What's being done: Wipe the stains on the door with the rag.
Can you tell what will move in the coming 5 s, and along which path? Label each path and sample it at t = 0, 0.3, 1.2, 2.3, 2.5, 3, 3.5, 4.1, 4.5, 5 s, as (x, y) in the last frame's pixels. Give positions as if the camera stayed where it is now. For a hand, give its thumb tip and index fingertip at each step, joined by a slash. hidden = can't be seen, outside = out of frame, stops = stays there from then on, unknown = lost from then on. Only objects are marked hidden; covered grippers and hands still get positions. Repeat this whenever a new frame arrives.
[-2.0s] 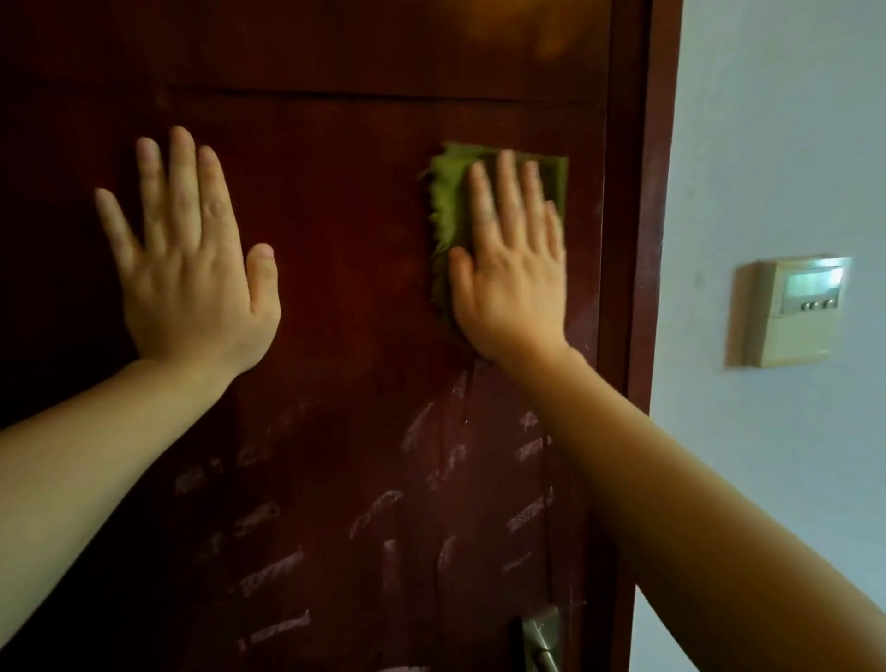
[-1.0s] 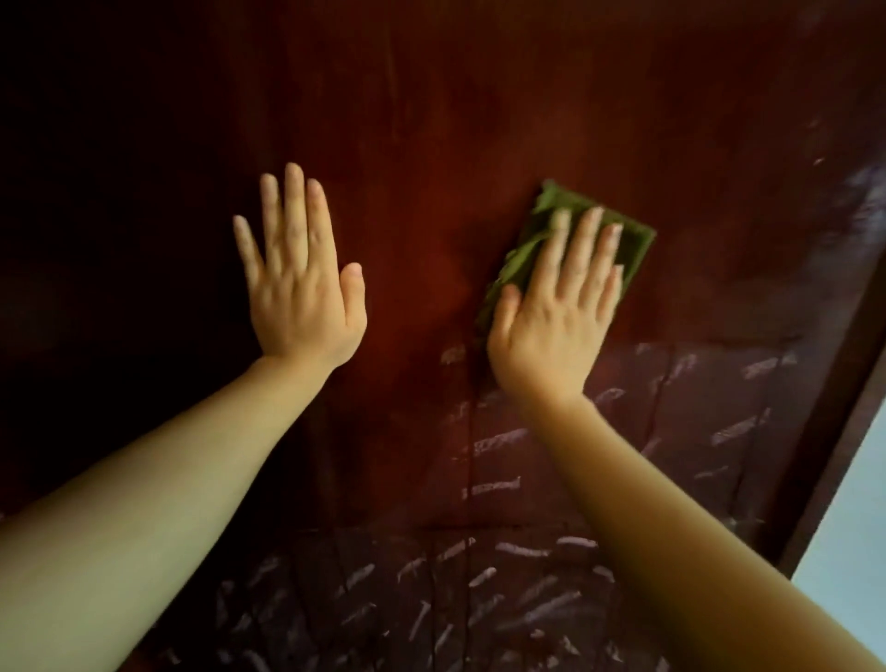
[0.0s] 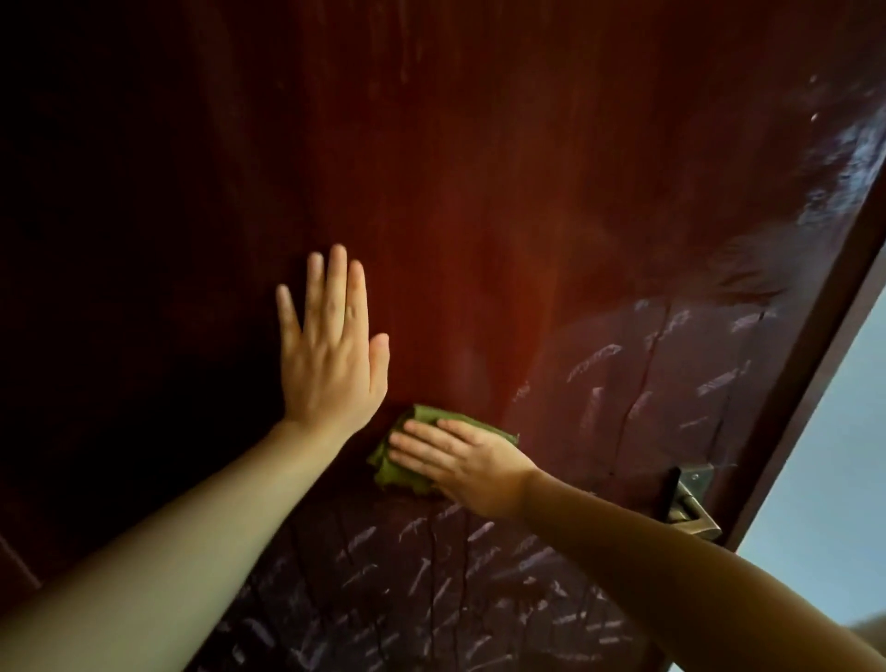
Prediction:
green rag: (436, 449) (583, 323) (488, 431) (715, 338) (804, 205) (793, 135) (793, 202) (677, 329) (747, 391) (654, 386)
left hand: (381, 330)/(348, 258) (377, 334)/(346, 267) (378, 327)/(348, 263) (549, 270)/(528, 189) (551, 271)/(528, 189) (551, 271)/(528, 194) (557, 270)/(529, 193) (555, 274)/(531, 194) (558, 269)/(535, 191) (564, 271)/(532, 197)
right hand: (440, 470)/(398, 438) (533, 352)/(563, 285) (488, 453)/(456, 415) (670, 351)/(708, 315) (753, 213)/(834, 160) (725, 174)/(797, 94) (740, 223)/(798, 144) (624, 362)/(666, 293) (706, 392)/(769, 367) (608, 392)/(671, 356)

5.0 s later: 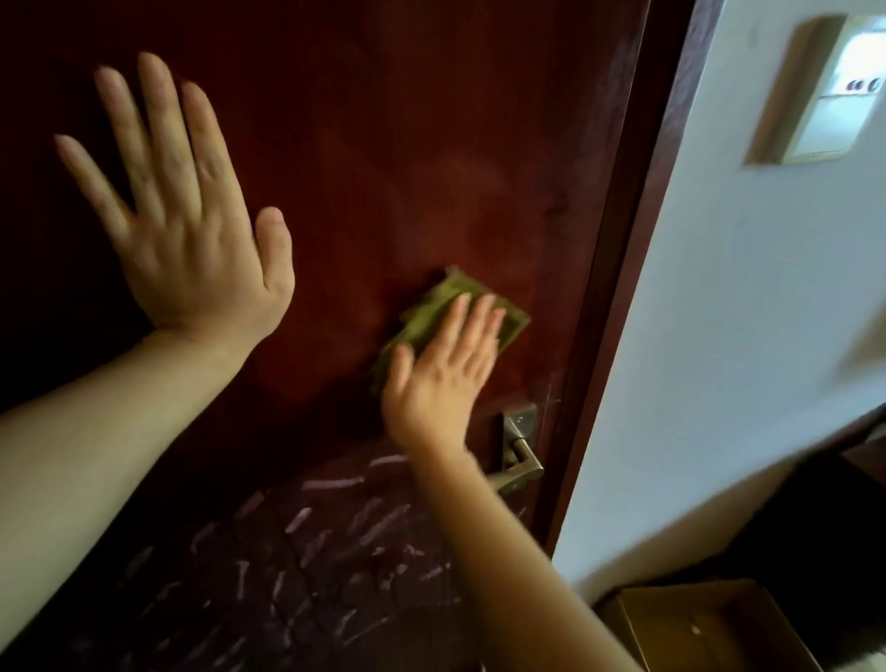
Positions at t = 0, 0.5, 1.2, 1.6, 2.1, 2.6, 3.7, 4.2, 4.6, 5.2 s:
green rag: (451, 333) (473, 351) (270, 413) (146, 461) (270, 376) (267, 448) (294, 519) (452, 499) (348, 520) (303, 592)
left hand: (269, 194)/(176, 78) (258, 191)/(162, 80) outside outside outside (167, 541)/(95, 506) (211, 552)/(160, 524) (213, 552)/(155, 529) stops
right hand: (403, 345)/(467, 296) (442, 340)/(505, 342) (193, 430)/(273, 413) (106, 505)/(104, 435) (212, 396)/(278, 346) (223, 476)/(248, 421) (268, 546)/(268, 507) (422, 509)/(467, 475) (325, 540)/(336, 503) (318, 611)/(281, 597)

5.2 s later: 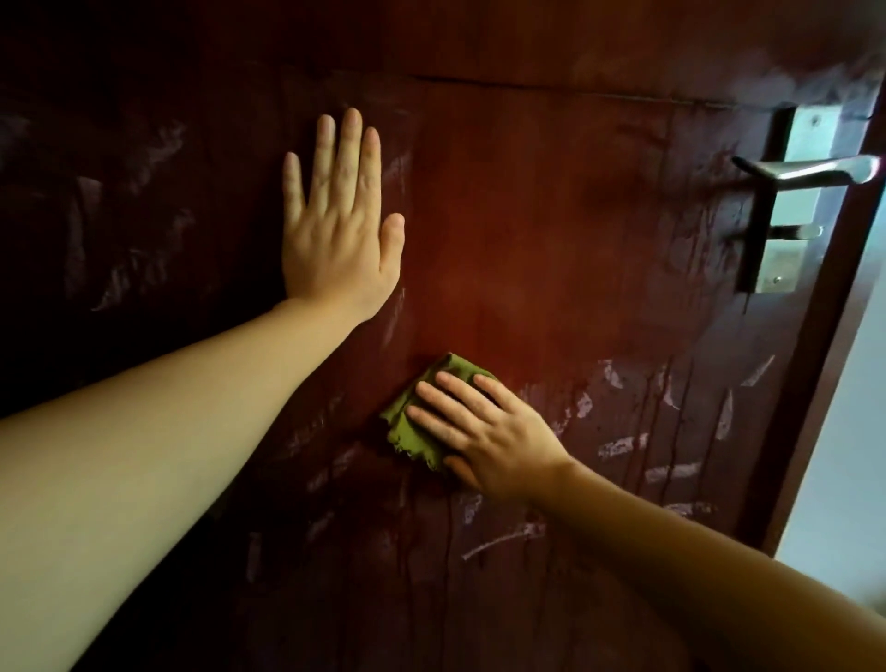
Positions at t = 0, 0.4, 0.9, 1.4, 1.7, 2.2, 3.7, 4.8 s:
green rag: (443, 410) (498, 330) (659, 375) (730, 376) (612, 363) (529, 438) (646, 488) (711, 513)
left hand: (394, 212)/(362, 126) (450, 229)/(413, 136) (481, 292)/(451, 216) (479, 291)/(455, 213) (473, 288)/(452, 211) (480, 286)/(457, 212) (475, 370)/(462, 302) (475, 371)/(465, 303)
right hand: (452, 455)/(419, 398) (473, 378)/(482, 301) (621, 367)/(669, 365) (696, 368)/(743, 366) (577, 392)/(603, 327) (471, 470)/(511, 415) (601, 489)/(657, 470) (689, 503)/(725, 519)

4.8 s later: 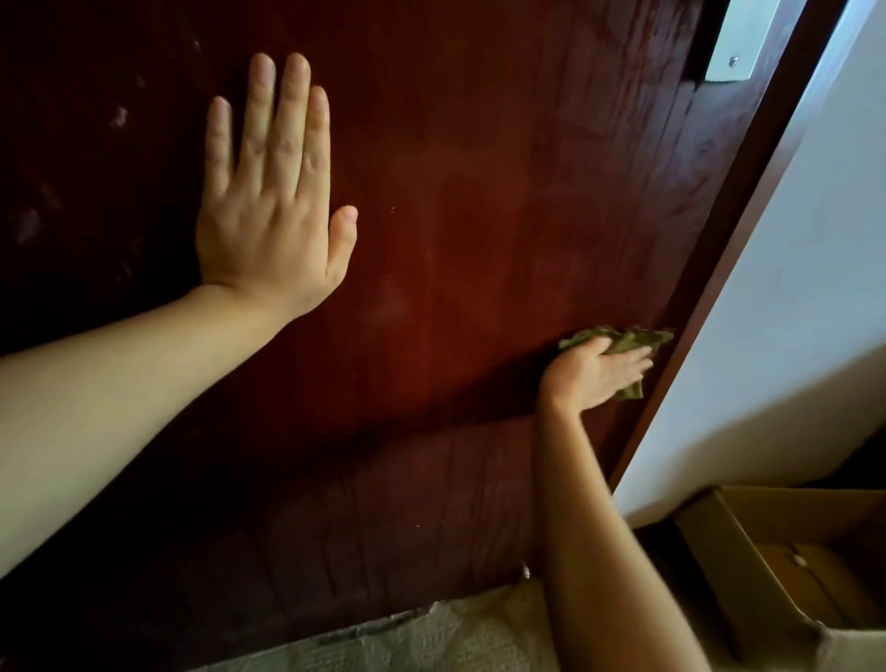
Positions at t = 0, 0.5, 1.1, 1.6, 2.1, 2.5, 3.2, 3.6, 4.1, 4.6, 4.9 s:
green rag: (619, 356) (460, 154) outside outside outside outside (240, 153) outside outside outside outside
left hand: (348, 195)/(312, 74) (347, 208)/(301, 75) outside outside outside (265, 3)/outside (317, 225)/(310, 118) outside outside (79, 185)/outside outside
right hand: (599, 348)/(630, 361) (383, 189)/(465, 130) (518, 33)/outside outside outside outside outside (222, 73)/outside (191, 78)/outside (219, 107)/outside (357, 237)/(402, 157)

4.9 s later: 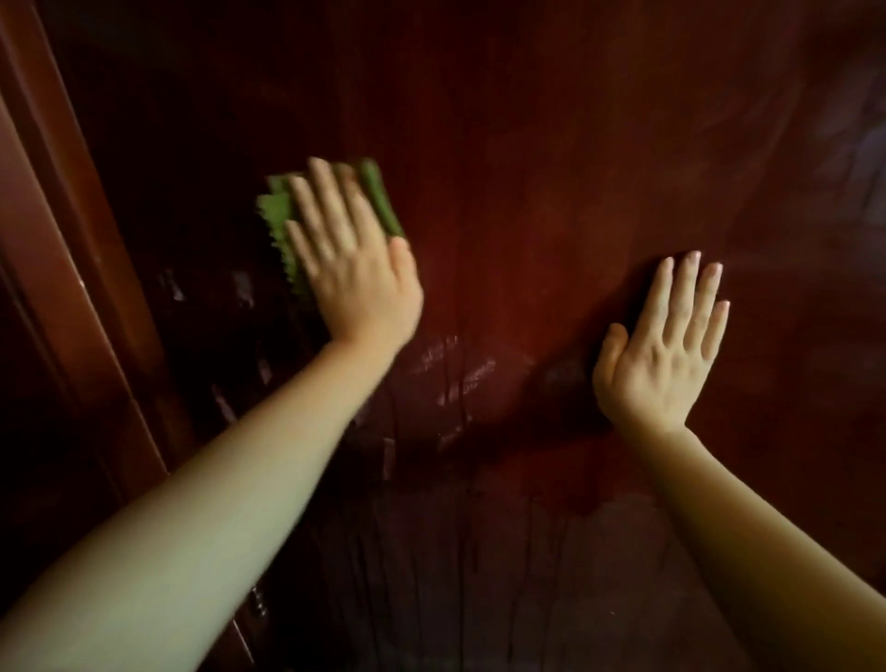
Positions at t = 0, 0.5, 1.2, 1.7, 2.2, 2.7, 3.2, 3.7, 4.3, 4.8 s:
green rag: (332, 230) (485, 392) (478, 430) (288, 387) (351, 377) (202, 330) (163, 221) (224, 448) (309, 157) (294, 355)
left hand: (400, 244)/(339, 179) (507, 422)/(515, 360) (499, 456)/(511, 407) (352, 376)/(288, 344) (393, 406)/(368, 344) (281, 333)/(215, 291) (225, 219)/(152, 173) (274, 436)/(218, 440) (358, 183)/(322, 104) (353, 361)/(306, 319)
right hand: (624, 321)/(686, 258) (623, 325)/(677, 266) (561, 402)/(606, 358) (562, 408)/(604, 368) (515, 403)/(553, 348) (373, 307)/(376, 241) (370, 312)/(368, 249) (368, 307)/(365, 243) (378, 315)/(385, 247) (391, 343)/(397, 281)

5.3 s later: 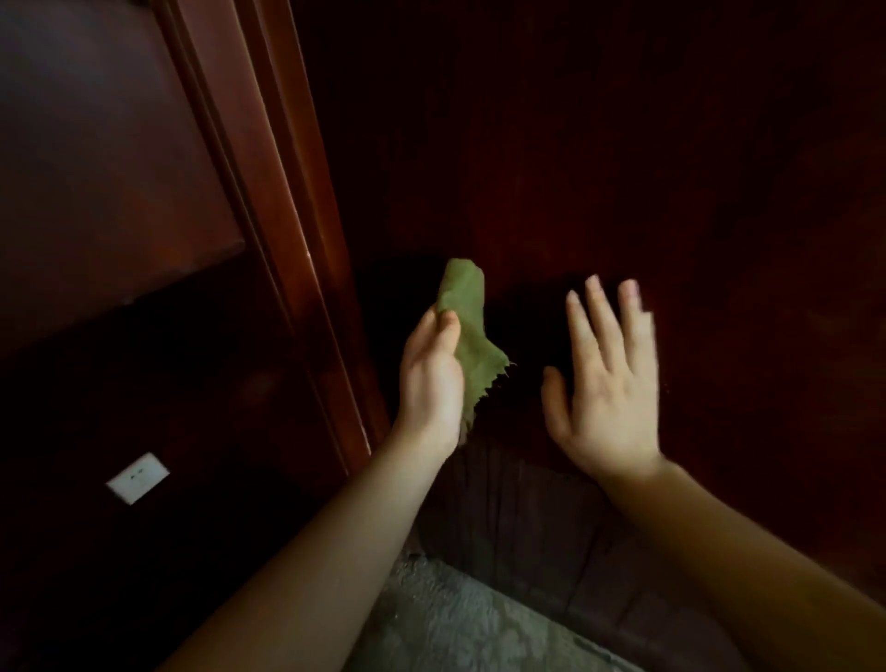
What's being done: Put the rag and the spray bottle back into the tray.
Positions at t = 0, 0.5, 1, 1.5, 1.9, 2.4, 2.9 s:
right hand: (554, 363)/(578, 291) outside unknown

